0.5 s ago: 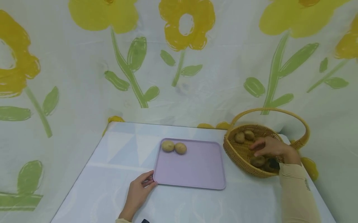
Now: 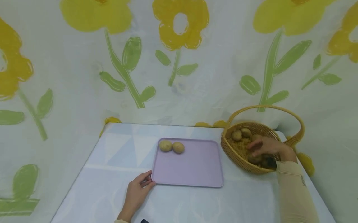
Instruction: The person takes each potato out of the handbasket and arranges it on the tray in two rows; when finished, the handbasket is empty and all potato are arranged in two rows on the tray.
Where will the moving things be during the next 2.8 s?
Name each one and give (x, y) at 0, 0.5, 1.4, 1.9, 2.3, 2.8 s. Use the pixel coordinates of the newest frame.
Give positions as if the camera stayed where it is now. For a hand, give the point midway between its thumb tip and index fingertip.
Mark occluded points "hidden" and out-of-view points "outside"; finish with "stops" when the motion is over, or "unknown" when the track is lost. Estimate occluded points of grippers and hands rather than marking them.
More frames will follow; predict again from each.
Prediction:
brown potato: (255, 159) (254, 158) (253, 158) (251, 155) (251, 149) (247, 145)
right hand: (249, 153) (251, 156) (251, 158) (249, 153) (248, 148) (244, 143)

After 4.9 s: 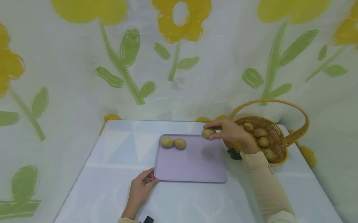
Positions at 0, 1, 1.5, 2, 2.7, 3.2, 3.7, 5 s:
brown potato: (209, 133) (195, 139) (193, 142) stops
right hand: (205, 134) (191, 140) (189, 142) (188, 143) (188, 144) (189, 141) (195, 139) (240, 129)

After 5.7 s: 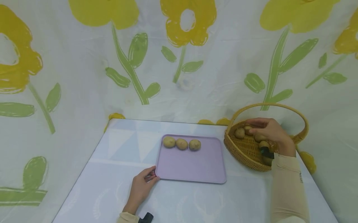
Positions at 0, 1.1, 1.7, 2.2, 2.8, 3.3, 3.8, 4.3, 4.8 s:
right hand: (248, 127) (244, 128) (240, 130) (239, 132) (237, 134) (237, 135) (238, 132) (239, 129) (239, 127)

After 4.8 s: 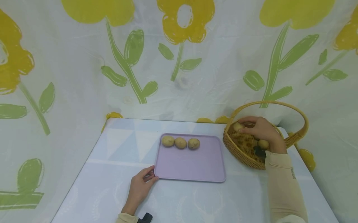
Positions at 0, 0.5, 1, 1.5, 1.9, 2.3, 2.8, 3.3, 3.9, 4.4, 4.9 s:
brown potato: (238, 127) (236, 130) (230, 131) (225, 132) (220, 133) (214, 135) (211, 138) (206, 141) (205, 145) stops
right hand: (238, 126) (236, 129) (229, 130) (224, 133) (219, 134) (213, 137) (209, 139) (205, 141) (203, 145) stops

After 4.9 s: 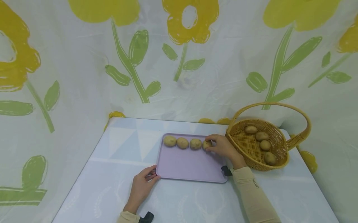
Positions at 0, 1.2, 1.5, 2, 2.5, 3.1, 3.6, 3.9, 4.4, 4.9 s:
right hand: (205, 146) (205, 145) (208, 144) (216, 141) (231, 138) (250, 130) (255, 128) (256, 127) (258, 127) (259, 130)

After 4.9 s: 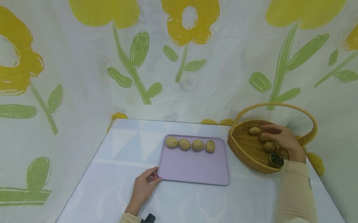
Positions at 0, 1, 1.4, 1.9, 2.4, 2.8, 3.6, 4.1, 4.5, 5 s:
brown potato: (266, 138) (266, 138) (266, 138) (265, 137) (265, 137) (265, 137) (263, 134) (262, 134) (260, 134) (249, 133)
right hand: (263, 131) (263, 132) (264, 132) (265, 133) (265, 134) (264, 135) (263, 132) (261, 132) (260, 132) (250, 132)

